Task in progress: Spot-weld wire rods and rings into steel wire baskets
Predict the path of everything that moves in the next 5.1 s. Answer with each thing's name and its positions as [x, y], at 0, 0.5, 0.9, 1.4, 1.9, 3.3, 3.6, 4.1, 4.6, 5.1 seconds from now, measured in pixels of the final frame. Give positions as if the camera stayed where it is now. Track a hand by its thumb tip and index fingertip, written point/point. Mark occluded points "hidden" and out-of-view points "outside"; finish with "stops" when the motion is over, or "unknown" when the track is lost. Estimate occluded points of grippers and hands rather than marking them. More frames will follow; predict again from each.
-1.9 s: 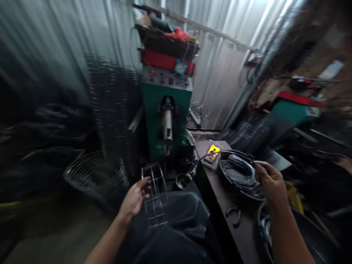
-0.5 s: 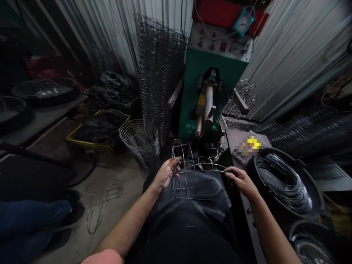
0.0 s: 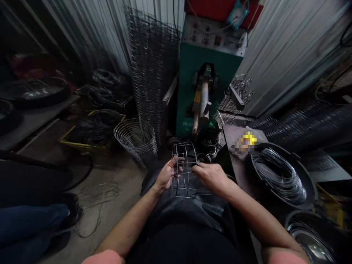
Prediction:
steel wire basket: [185, 170] [180, 170] [183, 163] [188, 148] stops
arched wire handle rods: [190, 164] [205, 148] [207, 149] [208, 137] [209, 134] [206, 135] [206, 136] [208, 135] [208, 140] [213, 136]
left hand: [177, 157]/[184, 160] [181, 165]/[179, 163] [182, 154]/[180, 156] [190, 140]/[187, 140] [190, 138]/[188, 140] stops
right hand: [194, 173]/[193, 175] [222, 150]/[220, 149] [216, 148]/[215, 149] [217, 140]/[214, 140] [217, 137]/[214, 138] [211, 137]/[210, 138] [212, 137]/[210, 138] [216, 140]/[215, 139] [221, 147]/[218, 145] [234, 155]/[232, 153]

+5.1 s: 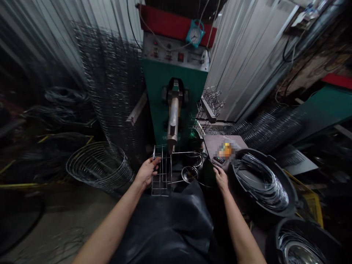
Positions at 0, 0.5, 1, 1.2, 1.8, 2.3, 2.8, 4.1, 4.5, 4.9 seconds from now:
steel wire basket: [162, 171] [159, 167] [160, 166] [160, 166] [161, 164] [162, 164] [161, 166] [153, 208] [160, 213] [151, 224]
arched wire handle rods: [189, 153] [185, 149] [180, 151] [180, 152] [180, 149] [180, 148] [180, 149] [191, 152] [203, 171] [202, 186]
left hand: [162, 158]/[159, 159] [159, 156]/[157, 157] [160, 157]/[158, 157] [161, 156]/[159, 157] [161, 153]/[159, 154] [163, 151]/[160, 152] [162, 152]/[159, 153] [135, 182]/[144, 183] [144, 251]/[144, 211] [147, 242]/[145, 232]
right hand: [215, 168]/[213, 165] [199, 171]/[198, 170] [183, 158]/[182, 158] [183, 157]/[182, 158] [183, 153]/[181, 154] [182, 152]/[182, 153] [183, 153]/[182, 153] [166, 234]/[159, 232] [169, 202]/[166, 207] [174, 180]/[173, 192]

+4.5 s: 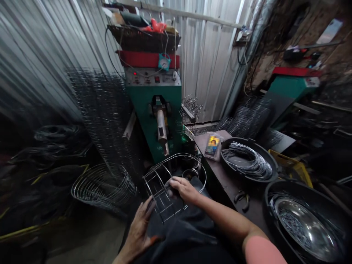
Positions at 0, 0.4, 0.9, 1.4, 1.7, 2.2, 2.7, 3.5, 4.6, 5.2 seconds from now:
steel wire basket: [164, 191] [158, 195] [137, 202] [141, 199] [142, 197] [153, 188] [158, 178] [160, 171] stops
arched wire handle rods: [190, 155] [189, 163] [180, 169] [179, 164] [173, 173] [170, 164] [171, 163] [172, 156] stops
left hand: [159, 232]/[152, 201] [160, 223]/[156, 214] [128, 217]/[126, 212] [125, 210]/[130, 202] [135, 205]/[134, 197] [148, 183]/[146, 184] [152, 170]/[152, 172] [155, 162]/[155, 166] stops
right hand: [169, 181]/[168, 188] [168, 163]/[170, 172] [203, 164]/[203, 159] [198, 164]/[195, 162] [186, 170]/[183, 169] [177, 162]/[177, 163] [175, 161]/[176, 162] [177, 154]/[177, 155] [182, 155]/[182, 155] [177, 156]/[178, 156]

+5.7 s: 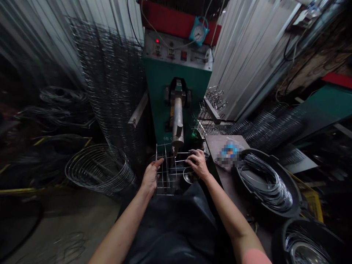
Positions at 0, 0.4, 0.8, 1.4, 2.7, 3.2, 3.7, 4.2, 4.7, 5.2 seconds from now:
steel wire basket: [167, 169] [166, 168] [167, 169] [167, 168] hidden [166, 167] [154, 189] [170, 251] outside outside
arched wire handle rods: [183, 155] [183, 153] [183, 154] [182, 153] [182, 153] [183, 152] [193, 171] [184, 194] [180, 163] [176, 169]
right hand: [186, 160]/[186, 160] [185, 157]/[186, 157] [184, 157]/[185, 157] [185, 155]/[186, 156] [186, 154]/[186, 156] [185, 155]/[186, 156] [207, 178]/[206, 170] [192, 204]/[190, 193] [191, 172]/[188, 166] [188, 173]/[185, 170]

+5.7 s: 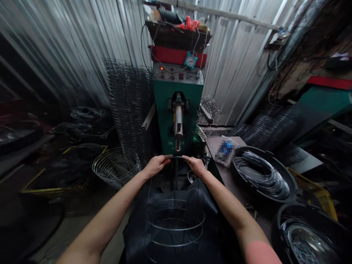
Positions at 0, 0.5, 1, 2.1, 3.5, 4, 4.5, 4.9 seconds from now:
steel wire basket: [175, 226] [175, 221] [175, 215] [176, 213] [177, 212] [175, 212] [156, 208] [159, 193]
arched wire handle rods: [177, 156] [176, 154] [176, 151] [176, 150] [175, 150] [174, 151] [179, 164] [184, 162]
left hand: [170, 162]/[172, 156] [170, 159]/[173, 155] [170, 155]/[173, 153] [170, 154]/[173, 153] [149, 216]/[158, 212] [151, 214]/[155, 214] [152, 213]/[149, 212] [158, 201]/[155, 201]
right hand: [187, 161]/[182, 157] [185, 159]/[181, 156] [183, 154]/[180, 153] [183, 153]/[181, 153] unknown

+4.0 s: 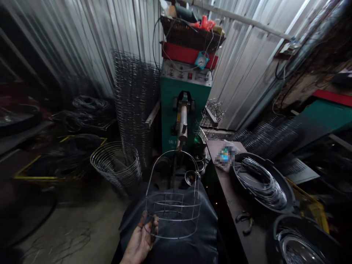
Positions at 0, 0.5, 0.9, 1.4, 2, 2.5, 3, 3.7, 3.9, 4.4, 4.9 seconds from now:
steel wire basket: [173, 214] [155, 209] [159, 194] [160, 190] [164, 181] [163, 174] [163, 173] [162, 173] [162, 173] [160, 169] [159, 167]
arched wire handle rods: [176, 151] [182, 166] [186, 164] [183, 163] [184, 154] [183, 150] [182, 150] [179, 153] [181, 153] [178, 154] [177, 150]
small wire hook: hidden hidden [189, 170] [184, 167] [183, 158] [181, 153] [181, 152] hidden hidden hidden hidden
left hand: [149, 214]/[152, 215] [151, 215]/[147, 213] [158, 202]/[154, 202] [158, 195]/[155, 195] [161, 180]/[158, 183] [162, 172]/[158, 175] [162, 169]/[159, 172] [160, 165]/[157, 168] [160, 164]/[156, 167] [158, 161]/[153, 166] [157, 156]/[152, 160]

